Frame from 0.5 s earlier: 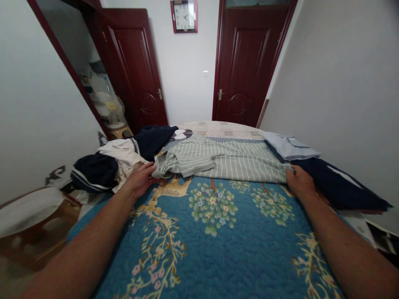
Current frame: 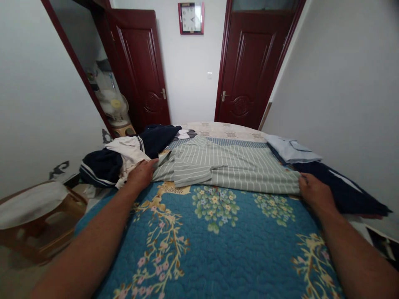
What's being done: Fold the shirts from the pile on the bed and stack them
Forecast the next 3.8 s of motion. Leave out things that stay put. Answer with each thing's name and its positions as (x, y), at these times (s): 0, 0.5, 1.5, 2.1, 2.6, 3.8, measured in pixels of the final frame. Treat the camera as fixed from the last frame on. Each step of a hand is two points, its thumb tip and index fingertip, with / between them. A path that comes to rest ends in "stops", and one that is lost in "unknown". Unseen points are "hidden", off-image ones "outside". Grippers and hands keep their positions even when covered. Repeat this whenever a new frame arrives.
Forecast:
left hand: (153, 169)/(157, 161) (152, 171)/(158, 164) (184, 186)/(183, 178) (182, 181)/(182, 180) (174, 166)/(174, 166) (170, 171)/(165, 169)
right hand: (301, 177)/(300, 174) (299, 187)/(300, 185) (302, 175)/(300, 171) (290, 169)/(289, 167) (283, 175)/(283, 172) (277, 177)/(276, 176)

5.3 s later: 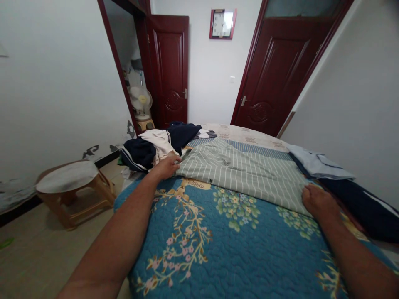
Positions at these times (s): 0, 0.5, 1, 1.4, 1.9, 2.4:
green shirt with white stripes: (237, 170) (236, 169) (235, 167) (242, 172) (240, 175) (243, 187)
right hand: (304, 190)/(301, 189) (323, 212)/(315, 203) (330, 217)/(321, 209) (329, 215)/(323, 211) (344, 222)/(341, 223) unknown

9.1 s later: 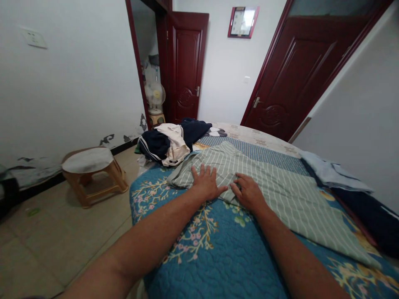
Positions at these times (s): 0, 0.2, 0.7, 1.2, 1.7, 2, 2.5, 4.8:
green shirt with white stripes: (249, 180) (250, 182) (251, 182) (249, 182) (242, 176) (242, 175) (244, 179) (241, 185)
left hand: (229, 185)/(215, 168) (225, 183)/(212, 168) (221, 185)/(206, 167) (228, 194)/(227, 179) (234, 199)/(227, 179) (231, 197)/(226, 178) (223, 171)/(222, 165) (224, 139)/(223, 136)
right hand: (232, 185)/(232, 182) (232, 186)/(234, 176) (232, 185)/(237, 174) (234, 185)/(238, 176) (235, 187)/(237, 177) (235, 185)/(237, 176) (253, 180)/(255, 176) (309, 178)/(303, 175)

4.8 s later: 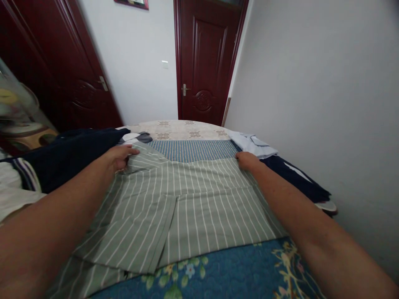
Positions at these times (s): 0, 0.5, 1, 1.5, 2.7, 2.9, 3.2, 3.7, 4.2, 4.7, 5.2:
green shirt with white stripes: (184, 203) (181, 207) (184, 213) (188, 225) (179, 213) (180, 216) (177, 219) (178, 222) (175, 222) (173, 222) (176, 217)
left hand: (142, 153)/(140, 148) (143, 145)/(141, 144) (116, 168)/(116, 164) (113, 275)/(117, 265) (97, 205)/(99, 192) (96, 205)/(96, 194) (129, 236)/(128, 213) (112, 285)/(138, 242) (149, 269)/(161, 239) (133, 266)/(147, 250) (177, 219)/(180, 196)
right hand: (241, 161)/(236, 159) (246, 156)/(245, 157) (262, 170)/(262, 170) (267, 185)/(267, 185) (268, 191)/(262, 185) (270, 192)/(264, 187) (263, 192)/(258, 184) (256, 197)/(251, 196) (247, 204)/(240, 193) (249, 206)/(245, 205) (245, 193)/(238, 188)

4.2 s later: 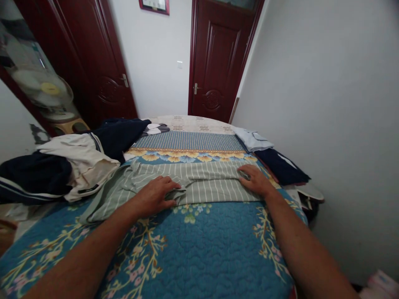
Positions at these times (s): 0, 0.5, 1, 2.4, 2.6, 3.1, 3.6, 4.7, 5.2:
left hand: (175, 201)/(181, 189) (166, 197)/(172, 194) (191, 180)/(192, 168) (166, 176)/(147, 168) (159, 173)/(141, 167) (167, 181)/(165, 169) (172, 186)/(169, 172) (143, 222)/(153, 206) (156, 194)/(157, 196)
right hand: (241, 179)/(237, 172) (243, 180)/(240, 179) (240, 170)/(236, 167) (245, 167)/(250, 166) (246, 167)/(251, 166) (204, 175)/(204, 163) (197, 187)/(202, 173) (258, 179)/(264, 178) (201, 198)/(196, 179)

